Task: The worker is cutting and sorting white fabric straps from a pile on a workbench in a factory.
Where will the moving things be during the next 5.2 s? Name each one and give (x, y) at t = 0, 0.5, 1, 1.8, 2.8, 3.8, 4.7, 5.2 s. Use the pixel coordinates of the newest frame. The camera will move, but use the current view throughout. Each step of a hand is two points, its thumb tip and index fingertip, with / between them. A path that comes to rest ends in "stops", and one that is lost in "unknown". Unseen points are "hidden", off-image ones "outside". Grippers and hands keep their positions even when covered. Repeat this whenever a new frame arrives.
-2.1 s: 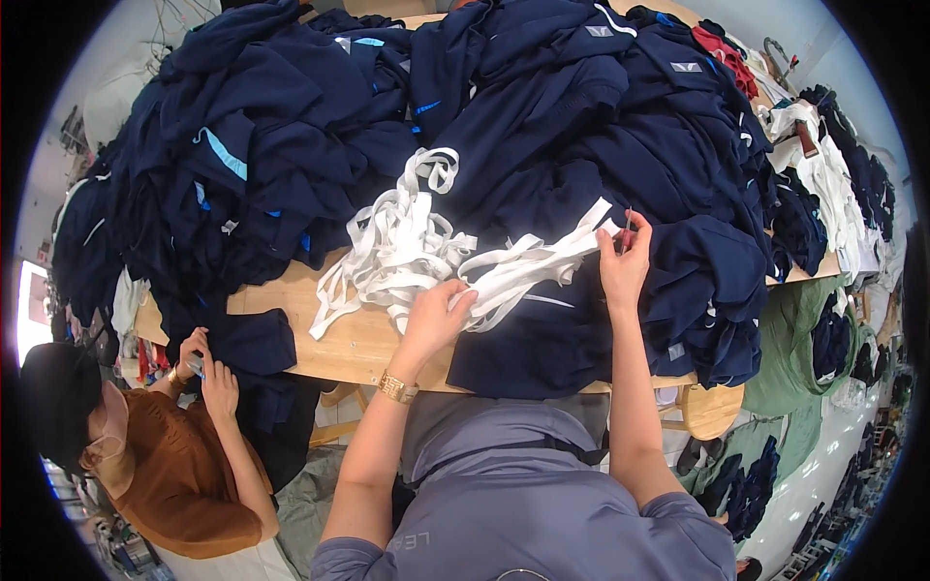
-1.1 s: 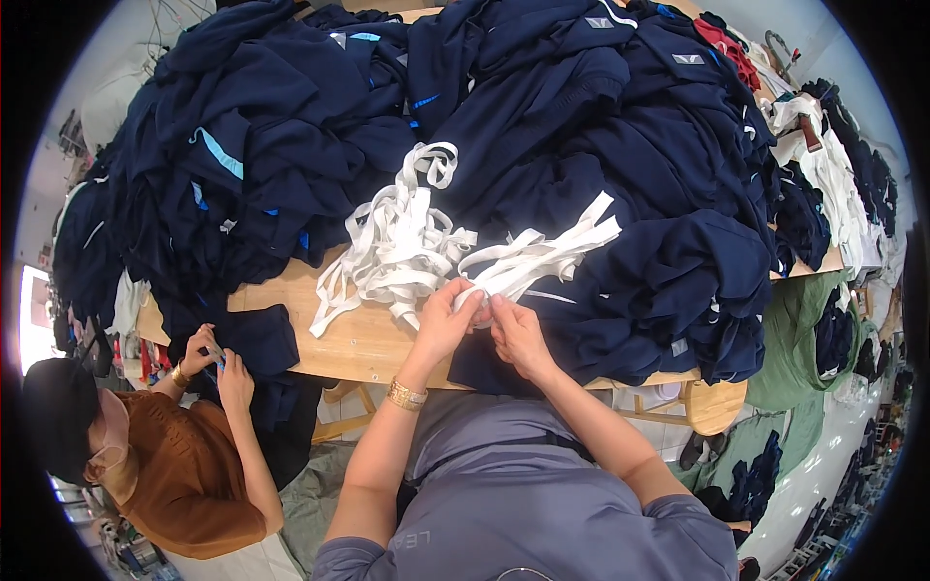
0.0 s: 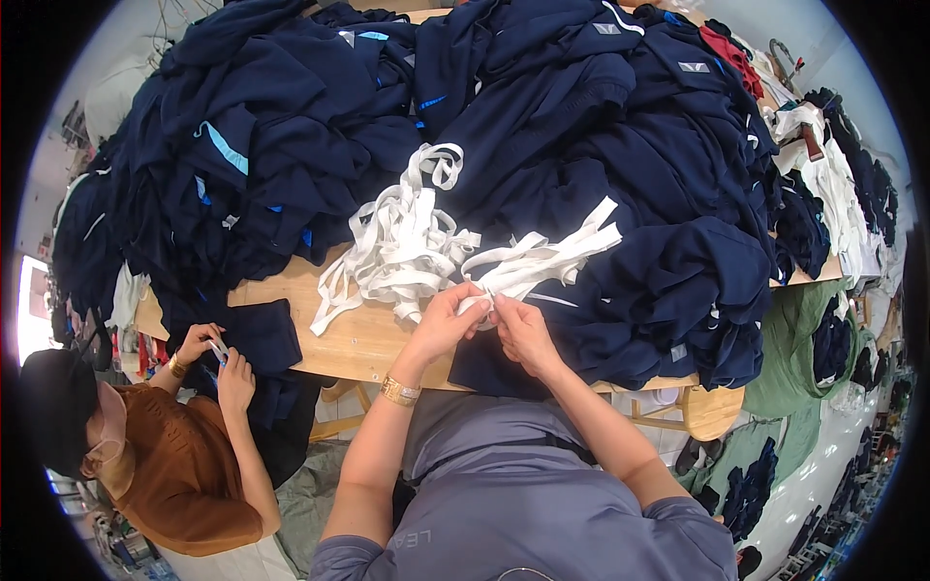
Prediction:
metal thread snips: (493, 302) (557, 264) (647, 207) (488, 302) (488, 304) (512, 201) (726, 152) (567, 280)
long white fabric strap: (477, 302) (480, 302) (476, 298) (473, 294) (476, 300) (448, 270) (503, 266) (475, 287)
left hand: (487, 301)/(487, 310) (480, 311)/(478, 316) (463, 303)/(464, 312) (476, 296)/(469, 296) (477, 302)/(474, 299) (448, 294)/(440, 283) (492, 290)/(496, 281) (469, 292)/(463, 294)
right hand: (502, 295)/(494, 322) (541, 268)/(540, 279) (630, 210)/(633, 221) (498, 297)/(482, 327) (494, 297)/(491, 328) (497, 219)/(493, 235) (703, 162)/(691, 162) (587, 260)/(560, 275)

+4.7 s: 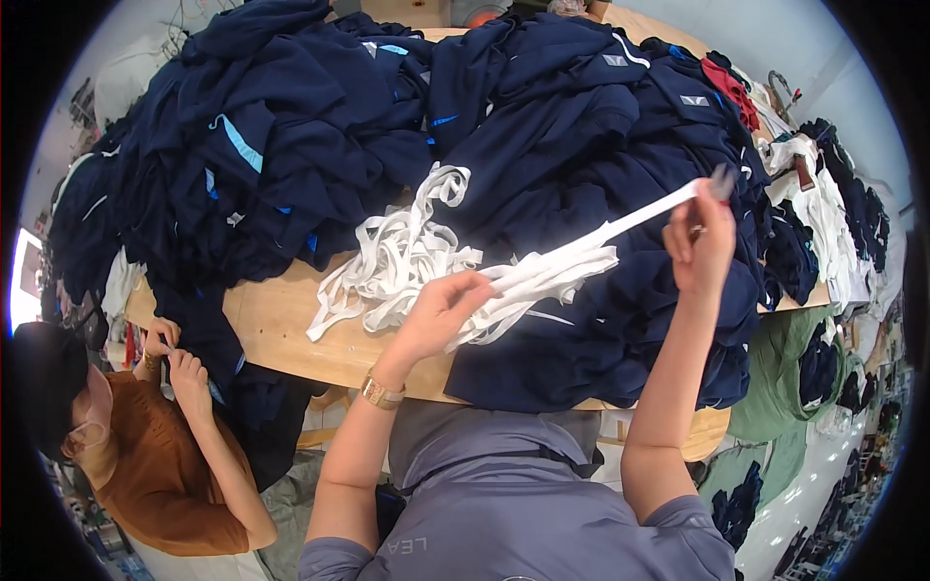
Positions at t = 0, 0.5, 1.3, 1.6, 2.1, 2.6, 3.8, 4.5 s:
metal thread snips: (721, 183) (565, 300) (482, 317) (482, 315) (485, 314) (504, 295) (671, 208) (508, 308)
long white fabric strap: (509, 282) (475, 302) (474, 310) (473, 309) (475, 311) (476, 317) (515, 266) (495, 285)
left hand: (496, 305)/(499, 297) (470, 307)/(463, 309) (473, 309)/(468, 314) (477, 311)/(473, 319) (479, 316)/(477, 323) (483, 329)/(476, 327) (498, 273)/(495, 287) (487, 288)/(482, 297)
right hand: (699, 192)/(688, 191) (586, 281)/(558, 295) (490, 309)/(478, 339) (491, 310)/(483, 340) (494, 310)/(489, 339) (493, 301)/(498, 308) (652, 214)/(647, 223) (513, 294)/(499, 325)

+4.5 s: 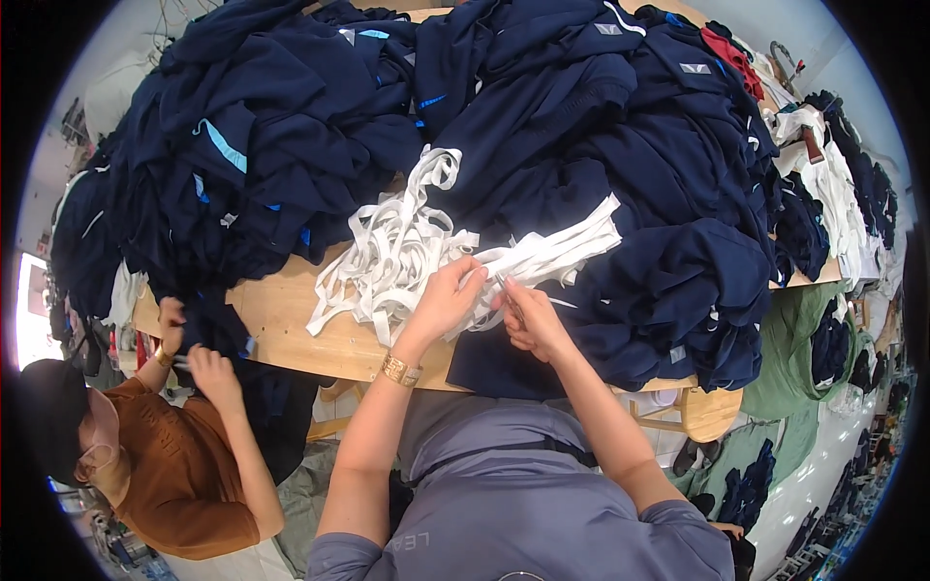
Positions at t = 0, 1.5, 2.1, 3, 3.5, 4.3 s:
metal thread snips: (507, 292) (514, 255) (621, 203) (549, 202) (441, 107) (555, 172)
long white fabric strap: (493, 269) (500, 255) (571, 236) hidden hidden hidden
long white fabric strap: hidden hidden hidden (400, 292) (285, 102) (493, 221)
left hand: (484, 272)/(480, 281) (493, 258)/(501, 248) (564, 285)/(538, 229) (407, 302)/(408, 287) (259, 124)/(279, 111) (468, 235)/(472, 245)
right hand: (512, 277)/(499, 309) (501, 272)/(500, 279) (601, 214)/(597, 213) (522, 213)/(510, 214) (415, 132)/(416, 136) (536, 196)/(538, 199)

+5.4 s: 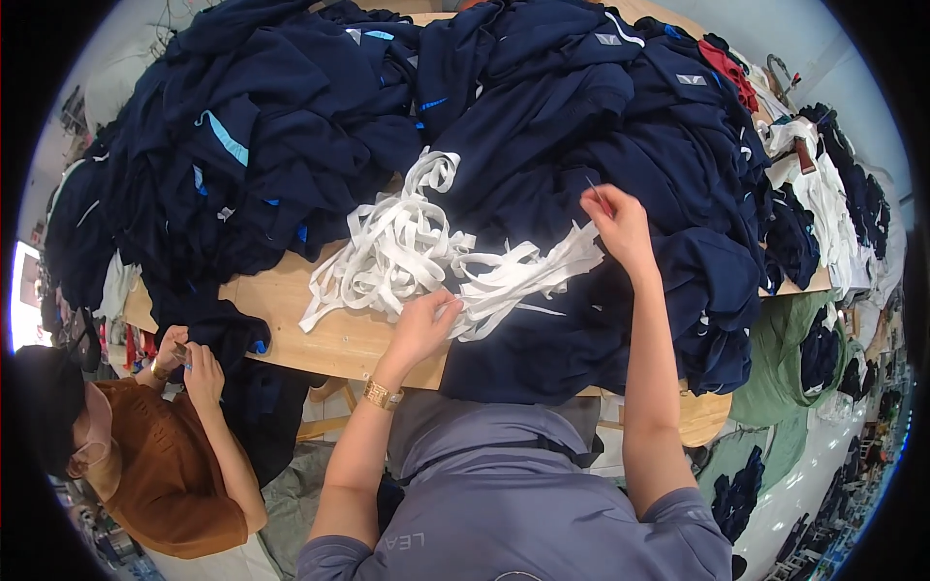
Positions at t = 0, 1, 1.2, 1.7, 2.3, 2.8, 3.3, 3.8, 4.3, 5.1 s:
metal thread snips: (597, 195) (559, 226) (557, 241) (609, 234) (616, 265) (490, 318) (487, 311) (488, 310) (498, 309) (643, 221)
long white fabric strap: (494, 283) (486, 280) (488, 271) (505, 269) (493, 293) (478, 303) (479, 302) (481, 301) (487, 302) (489, 285)
left hand: (459, 305)/(453, 307) (467, 291)/(463, 293) (468, 279)/(464, 286) (481, 282)/(477, 287) (478, 299)/(469, 304) (475, 301)/(469, 308) (480, 300)/(478, 313) (484, 304)/(482, 315) (488, 310)/(484, 319) (466, 299)/(463, 304)
right hand: (587, 203)/(590, 197) (526, 229)/(517, 241) (532, 240)/(511, 246) (587, 229)/(571, 211) (604, 261)/(585, 273) (497, 310)/(481, 337) (495, 304)/(486, 335) (495, 303)/(490, 334) (503, 301)/(500, 332) (620, 228)/(619, 239)

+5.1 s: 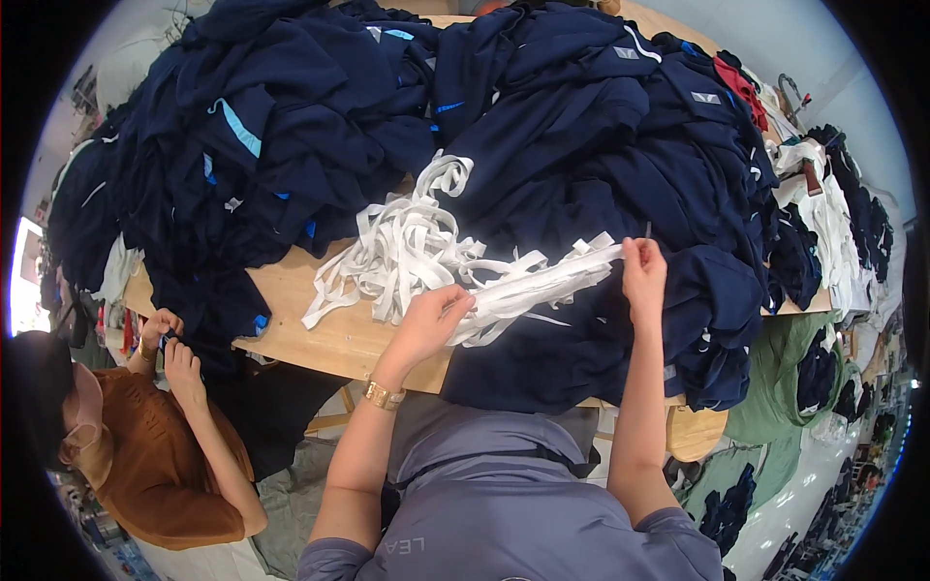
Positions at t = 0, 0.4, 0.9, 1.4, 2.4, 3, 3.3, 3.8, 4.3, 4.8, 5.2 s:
metal thread snips: (648, 234) (555, 307) (487, 312) (487, 313) (490, 312) (592, 265) (619, 231) (558, 305) (492, 320) (497, 310) (501, 301)
long white fabric strap: (494, 290) (481, 296) (481, 303) (480, 306) (482, 309) (488, 302) (495, 293) (486, 296) (485, 305) stops
left hand: (471, 303)/(467, 309) (473, 302)/(467, 304) (477, 306)/(472, 310) (480, 309)/(474, 319) (477, 316)/(472, 321) (458, 317)/(458, 326) (470, 303)/(470, 310) (480, 300)/(476, 309) (479, 308)/(474, 313) stops
right hand: (626, 239)/(624, 250) (576, 284)/(549, 305) (496, 306)/(483, 334) (493, 308)/(487, 336) (495, 307)/(491, 338) (574, 266)/(572, 276) (607, 241)/(611, 249) (579, 285)/(555, 306) (501, 312)/(487, 342) unknown

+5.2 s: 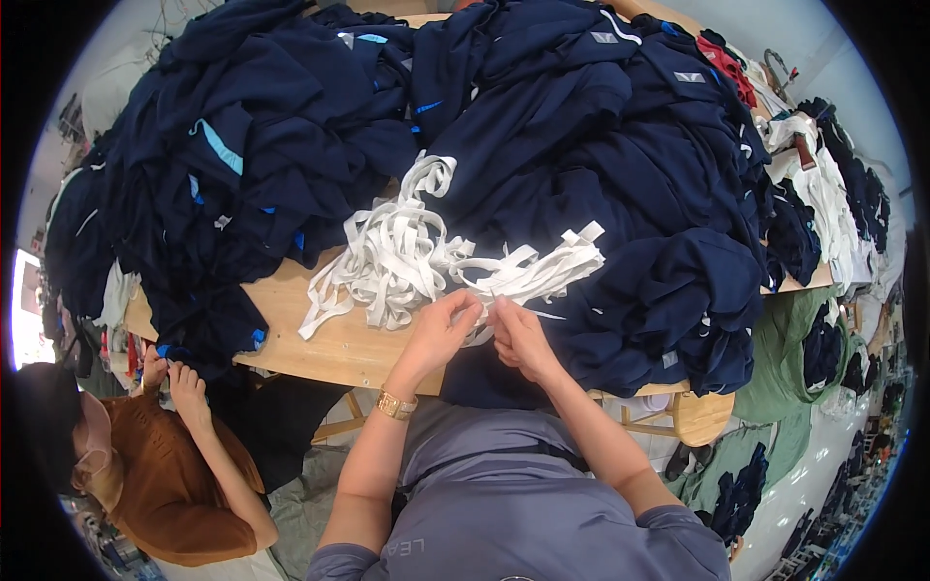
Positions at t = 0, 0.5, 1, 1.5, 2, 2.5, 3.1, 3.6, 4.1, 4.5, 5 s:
metal thread snips: (494, 301) (506, 291) (652, 216) (650, 222) (649, 200) (626, 243) (501, 298) (493, 296) (501, 293) (577, 230) (609, 244)
long white fabric strap: (484, 304) (478, 299) (501, 258) (505, 273) (546, 259) (501, 273) (490, 286) (487, 288) (491, 291) (519, 270) (538, 260)
left hand: (480, 309)/(475, 314) (480, 315)/(475, 284) (443, 274)/(443, 279) (418, 297)/(408, 304) (530, 285)/(535, 276) (481, 280)/(478, 292) (482, 289)/(479, 289) (482, 291)/(479, 292) (486, 300)/(481, 298) (497, 300)/(486, 280) (432, 261)/(415, 260)
right hand: (496, 302)/(491, 327) (490, 307)/(493, 314) (616, 241)/(612, 224) (630, 229)/(631, 232) (629, 216)/(626, 213) (618, 235)/(623, 240) (508, 286)/(494, 319) (502, 290)/(492, 320) (507, 289)/(498, 318) (561, 244)/(561, 253) (595, 237)/(598, 238)

